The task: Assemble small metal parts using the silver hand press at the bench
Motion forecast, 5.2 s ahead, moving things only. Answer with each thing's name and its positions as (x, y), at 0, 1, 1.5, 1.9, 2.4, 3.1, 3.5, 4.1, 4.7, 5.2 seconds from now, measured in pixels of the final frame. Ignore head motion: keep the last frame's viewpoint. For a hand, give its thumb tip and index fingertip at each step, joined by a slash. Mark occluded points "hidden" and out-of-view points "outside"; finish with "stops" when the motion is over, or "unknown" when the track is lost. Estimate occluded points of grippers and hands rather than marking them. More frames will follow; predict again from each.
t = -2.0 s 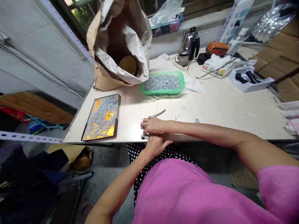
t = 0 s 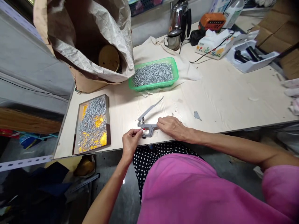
silver hand press pliers: (149, 124) (151, 126) (152, 125) (152, 126) (157, 125) (158, 122) (152, 127) stops
small metal pin: (142, 130) (145, 133) (146, 133) (144, 133) hidden hidden (143, 135) (142, 134) (144, 136) hidden
left hand: (143, 130)/(142, 131) (149, 133)/(144, 138) (151, 132)/(144, 139) (147, 131)/(142, 139) (160, 128)/(158, 114) (157, 125)/(156, 116) (142, 134)/(141, 138) (143, 137)/(137, 139) (149, 134)/(140, 140) (118, 78)/(119, 79)
right hand: (160, 124)/(160, 128) (159, 129)/(157, 123) (159, 127)/(153, 112) (159, 125)/(154, 115) (162, 128)/(157, 114) (162, 126)/(160, 115) (159, 118)/(157, 115) (162, 130)/(157, 132) stops

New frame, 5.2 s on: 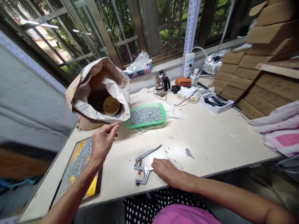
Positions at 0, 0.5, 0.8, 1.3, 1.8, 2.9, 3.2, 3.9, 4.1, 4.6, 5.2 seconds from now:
silver hand press pliers: (145, 167) (148, 165) (149, 166) (147, 164) (146, 165) (146, 166) (146, 166) (146, 167) (146, 167) (151, 166) (153, 162)
small metal pin: hidden hidden hidden hidden (136, 173) (140, 175) (141, 175) (141, 177) (142, 177) hidden hidden
left hand: (118, 124)/(119, 123) (90, 179)/(92, 182) (94, 178)/(95, 180) (126, 176)/(124, 179) (140, 175)/(136, 176) (145, 181)/(138, 183) (146, 182)/(137, 184) (148, 183)/(139, 186) (148, 182)/(140, 185) (152, 171)/(150, 160) (152, 165)/(151, 161)
right hand: (160, 170)/(155, 173) (157, 169)/(158, 173) (156, 169)/(158, 172) (156, 165)/(156, 170) (154, 166)/(154, 170) (156, 165)/(154, 170) (152, 155)/(151, 155) (156, 172)/(147, 149) (156, 170)/(147, 151) (155, 170)/(148, 154) (157, 161)/(158, 161)

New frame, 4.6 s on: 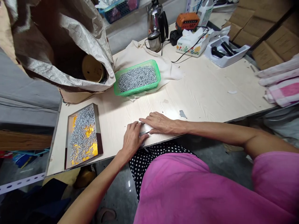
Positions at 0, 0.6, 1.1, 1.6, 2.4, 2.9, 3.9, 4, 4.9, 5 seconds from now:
silver hand press pliers: (144, 131) (146, 127) (138, 133) (138, 128) (138, 131) (138, 130) (138, 129) (139, 129) (139, 132) (139, 132)
left hand: (146, 134)/(143, 126) (145, 130)/(144, 127) (160, 144)/(157, 130) (163, 145)/(157, 132) (88, 154)/(91, 155) (88, 152)/(91, 153) (135, 137)/(133, 141) (136, 138)/(133, 142) (139, 141)/(133, 146) (138, 141)/(133, 147)
right hand: (148, 133)/(140, 121) (150, 126)/(151, 126) (145, 117)/(146, 116) (133, 141)/(136, 140) (135, 81)/(134, 77) (143, 128)/(145, 128) (148, 128)/(148, 133) (148, 128)/(147, 132) (149, 132)/(140, 118) (149, 132)/(141, 119)

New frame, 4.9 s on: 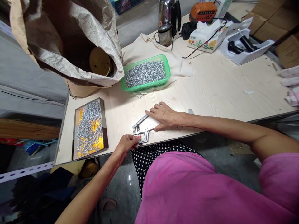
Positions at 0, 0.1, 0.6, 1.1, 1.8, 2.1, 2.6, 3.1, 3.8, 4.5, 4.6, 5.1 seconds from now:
silver hand press pliers: (144, 129) (144, 129) (150, 127) (150, 124) (141, 126) (142, 124) (141, 126) stops
left hand: (145, 138)/(139, 142) (144, 138)/(138, 143) (154, 129)/(152, 116) (151, 124)/(150, 122) (164, 140)/(160, 126) (167, 145)/(163, 134) (93, 146)/(96, 146) (98, 143)/(98, 146) (134, 134)/(132, 139) (138, 134)/(133, 139) (139, 134)/(134, 139) (140, 136)/(135, 139)
right hand: (155, 130)/(147, 114) (155, 129)/(148, 116) (155, 131)/(148, 116) (153, 122)/(154, 123) (145, 110)/(146, 110) (135, 136)/(138, 135) (130, 138)/(132, 138) (122, 129)/(125, 129) (150, 129)/(151, 127) (152, 128)/(153, 130) (152, 128)/(153, 130) (154, 127)/(153, 132)

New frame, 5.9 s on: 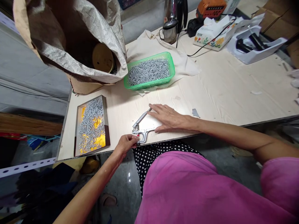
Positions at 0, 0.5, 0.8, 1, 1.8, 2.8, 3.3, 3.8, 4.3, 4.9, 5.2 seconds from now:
silver hand press pliers: (143, 128) (144, 129) (145, 129) (149, 128) (151, 124) (143, 128) (141, 125) (142, 127) stops
left hand: (143, 138)/(138, 141) (143, 139)/(138, 142) (142, 134)/(140, 134) (151, 131)/(148, 120) (153, 126)/(150, 125) (169, 146)/(163, 137) (147, 140)/(145, 129) (157, 148)/(153, 135) (146, 142)/(142, 131) (94, 142)/(97, 142) (93, 141)/(96, 141)
right hand: (155, 132)/(149, 117) (157, 131)/(147, 117) (156, 129)/(148, 121) (156, 131)/(148, 118) (155, 122)/(155, 123) (137, 141)/(139, 140) (137, 85)/(136, 85) (148, 117)/(147, 118) (146, 113)/(147, 115) (148, 117)/(145, 115) (148, 119)/(144, 115)

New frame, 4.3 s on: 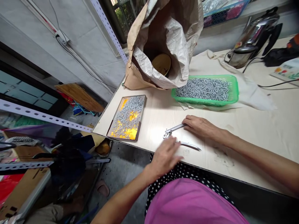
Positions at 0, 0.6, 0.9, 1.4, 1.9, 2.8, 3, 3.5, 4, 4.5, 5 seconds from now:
small metal pin: hidden hidden hidden (168, 140) (169, 141) (170, 146) (170, 146) (169, 146) (170, 147) (170, 146) hidden
left hand: (178, 155)/(176, 141) (125, 129)/(126, 130) (127, 128)/(128, 129) (172, 141)/(167, 142) (172, 143)/(166, 144) (176, 148)/(166, 151) (177, 149)/(167, 151) (171, 148)/(166, 151) (175, 149)/(166, 150) (175, 148)/(166, 150) (182, 148)/(181, 140)
right hand: (185, 126)/(185, 127) (186, 130)/(182, 127) (186, 132)/(182, 127) (189, 145)/(190, 146) (190, 144)/(189, 146) (189, 151)/(185, 126) (189, 149)/(183, 126) (188, 148)/(189, 133) (189, 145)/(189, 129) (190, 149)/(187, 130) (190, 147)/(185, 133)

